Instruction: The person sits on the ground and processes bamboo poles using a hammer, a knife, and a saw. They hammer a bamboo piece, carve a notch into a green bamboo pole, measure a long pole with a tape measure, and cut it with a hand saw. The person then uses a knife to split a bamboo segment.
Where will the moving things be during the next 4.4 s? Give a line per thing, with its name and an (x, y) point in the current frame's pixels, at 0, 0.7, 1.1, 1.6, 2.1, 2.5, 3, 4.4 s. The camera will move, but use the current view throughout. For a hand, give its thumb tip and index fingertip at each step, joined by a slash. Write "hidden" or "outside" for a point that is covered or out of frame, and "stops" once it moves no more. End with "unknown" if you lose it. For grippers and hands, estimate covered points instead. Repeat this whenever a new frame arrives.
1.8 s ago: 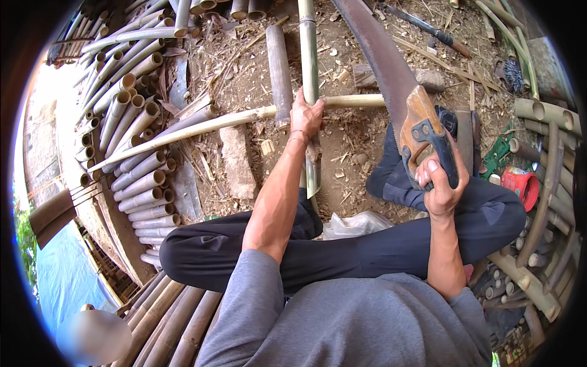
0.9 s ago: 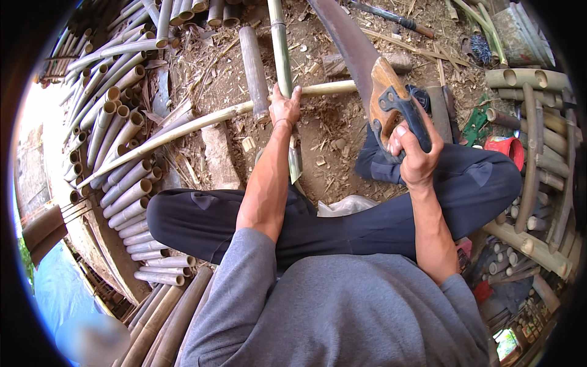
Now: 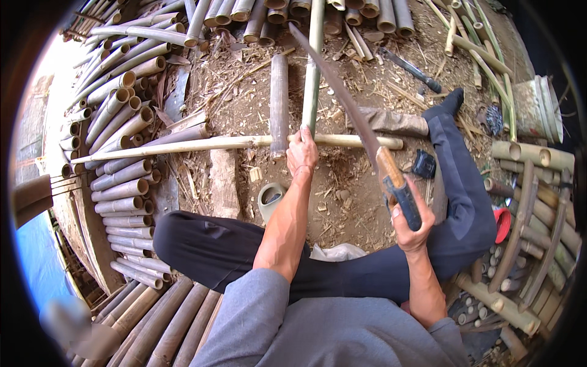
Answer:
hand saw with wooden handle: (365, 133) (346, 167) (343, 163) (345, 170) (343, 168) (335, 159) (342, 165) (338, 162)
long green bamboo pole: (313, 69) (313, 78) (313, 76) (313, 79) (313, 81) stops
right hand: (399, 212)/(405, 179) (393, 229)/(392, 201) (386, 220)/(384, 192) (385, 226)/(385, 201) (386, 234)/(388, 208) (379, 223)/(380, 197) (386, 233)/(387, 208) (384, 227)/(385, 203)

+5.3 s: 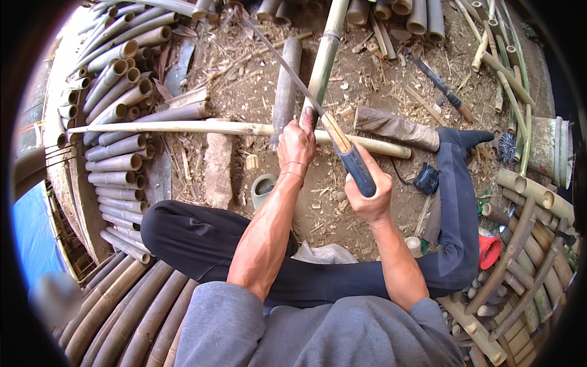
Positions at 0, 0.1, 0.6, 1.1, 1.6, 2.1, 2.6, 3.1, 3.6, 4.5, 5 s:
hand saw with wooden handle: (310, 99) (312, 106) (303, 113) (269, 106) (305, 179) (320, 174) (321, 167) (326, 161) (325, 156) (504, 171) (537, 229)
long green bamboo pole: (327, 55) (331, 51) (307, 48) (265, 50) (256, 50) (269, 55) (276, 57) (282, 56) (282, 56) outside hidden
short green bamboo segment: hidden hidden hidden hidden hidden hidden hidden hidden hidden (302, 133) outside
left hand: (307, 111)/(306, 131) (307, 107)/(306, 132) (288, 102)/(293, 129) (265, 114)/(257, 128) (263, 113)/(265, 128) (272, 108)/(277, 123) (280, 115)/(285, 131) (280, 113)/(287, 129) (281, 111)/(290, 129) (319, 105)/(304, 105) outside
right hand: (353, 180)/(359, 144) (358, 195)/(365, 159) (337, 185)/(342, 148) (305, 182)/(309, 148) (336, 271)/(343, 241) (350, 259)/(356, 233) (352, 249)/(360, 220) (355, 237)/(362, 209) (358, 239)/(365, 211) (472, 287)/(494, 259) (502, 289)/(518, 282)

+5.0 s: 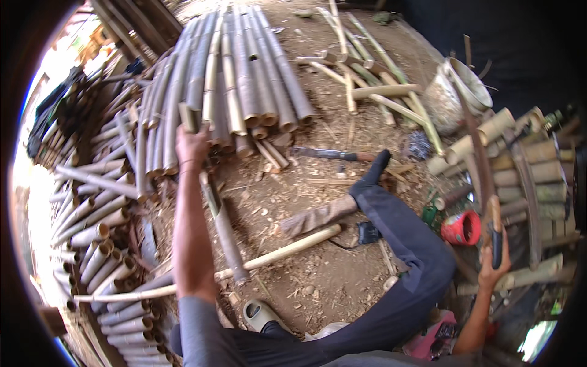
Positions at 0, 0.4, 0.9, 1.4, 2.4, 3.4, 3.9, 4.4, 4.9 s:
hand saw with wooden handle: (484, 179) (426, 203) (417, 202) (406, 201) (402, 214) stops
long green bamboo pole: (211, 78) (195, 60) (195, 60) (195, 60) hidden hidden hidden hidden hidden
short green bamboo segment: (199, 156) (202, 215) (224, 278) (248, 269) (295, 196) (284, 234) (285, 234) (293, 232) (294, 231)
grey bamboo tube with long pale pole through it: (228, 240) (228, 240) hidden hidden (237, 242) (245, 244) (247, 243) (258, 236) (260, 235)
left hand: (212, 126)/(201, 129) (165, 161)/(185, 165) (190, 233)/(201, 236) (215, 223)/(223, 224) (245, 236)/(234, 236) (255, 242)/(243, 237) (259, 243)/(244, 235) (268, 242)/(247, 232) (270, 241)/(248, 230)
right hand: (490, 251)/(501, 231) (432, 256)/(436, 243) (419, 269)/(426, 255) (402, 243)/(404, 221) (294, 192)/(290, 184) (283, 236)/(276, 227) (286, 237)/(278, 227) (296, 236)/(289, 224) (297, 236)/(291, 223)

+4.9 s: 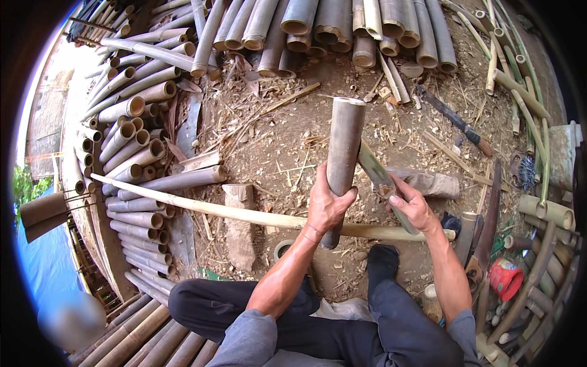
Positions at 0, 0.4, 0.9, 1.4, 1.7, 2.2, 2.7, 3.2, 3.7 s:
short green bamboo segment: (387, 188) (383, 184) (381, 183) (474, 152) (416, 234) (364, 209) (370, 216) (322, 197) (159, 253)
grey bamboo tube with long pale pole through it: (341, 171) (334, 172) (331, 175) (318, 104) (329, 99) stops
brown wooden block: (422, 183) (422, 183) (422, 183) (422, 183) (422, 183) (404, 185) (413, 214) stops
machete with dark grip: (456, 120) (456, 120) (456, 120) (456, 120) (456, 120) (456, 120) (456, 120) (456, 120) (442, 118)
left hand: (355, 188)/(330, 160) (350, 182)/(330, 163) (347, 168)/(331, 163) (323, 85)/(297, 84) (394, 215)/(435, 193) (370, 220)/(374, 199) (371, 227)/(377, 197) (353, 179)/(336, 153) (144, 248)/(133, 238)
right hand: (391, 198)/(386, 175) (386, 191)/(380, 169) (378, 180)/(371, 168) (480, 137)/(464, 130) (418, 217)/(400, 214) (420, 204)/(433, 176) (400, 248)/(426, 233) (454, 212)/(470, 195) (470, 142)/(473, 131)

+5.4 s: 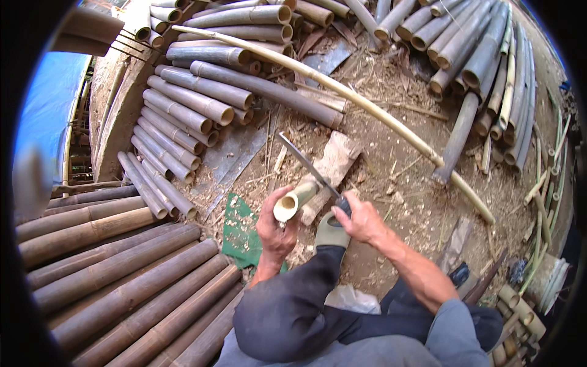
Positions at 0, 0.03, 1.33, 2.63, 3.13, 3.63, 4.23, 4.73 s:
short green bamboo segment: (298, 196) (298, 197) (297, 194) (295, 193) (305, 186) (304, 184) (295, 185) (300, 181)
machete with dark grip: (314, 171) (309, 168) (312, 165) (330, 117) (330, 185) (323, 167) (318, 97) (391, 102)
left hand: (299, 209)/(284, 190) (298, 208)/(284, 189) (303, 203)/(281, 189) (302, 198)/(280, 187) (316, 195)/(295, 183) (316, 189)/(294, 177) (307, 190)/(284, 179) (311, 185)/(288, 173)
right hand: (333, 213)/(340, 198) (331, 213)/(338, 198) (337, 216)/(344, 197) (334, 208)/(341, 189) (341, 199)/(350, 189) (343, 199)/(352, 192) (331, 189)/(340, 173) (347, 192)/(355, 178)

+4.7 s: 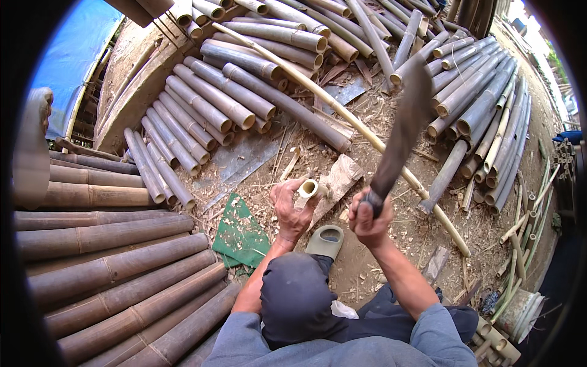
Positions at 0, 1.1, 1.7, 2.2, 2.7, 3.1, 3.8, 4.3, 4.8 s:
short green bamboo segment: (313, 189) (313, 204) (312, 219) (317, 217) (310, 208) (308, 210) (309, 212) (314, 208) (286, 175)
machete with dark grip: (399, 138) (336, 188) (324, 186) (333, 207) (328, 198) (335, 179) (330, 185) (330, 208) (352, 214)
left hand: (321, 194)/(305, 180) (318, 213)/(307, 193) (318, 232)/(306, 211) (321, 229)/(309, 209) (318, 214)/(301, 199) (314, 216)/(296, 201) (314, 217)/(297, 204) (319, 213)/(303, 198) (297, 180)/(296, 180)
right hand: (353, 202)/(359, 193) (347, 226)/(354, 214) (338, 234)/(344, 221) (340, 235)/(347, 226) (340, 237)/(348, 225) (338, 242)/(346, 226) (340, 236)/(347, 226) (340, 238)/(349, 234) (353, 246)/(356, 250)

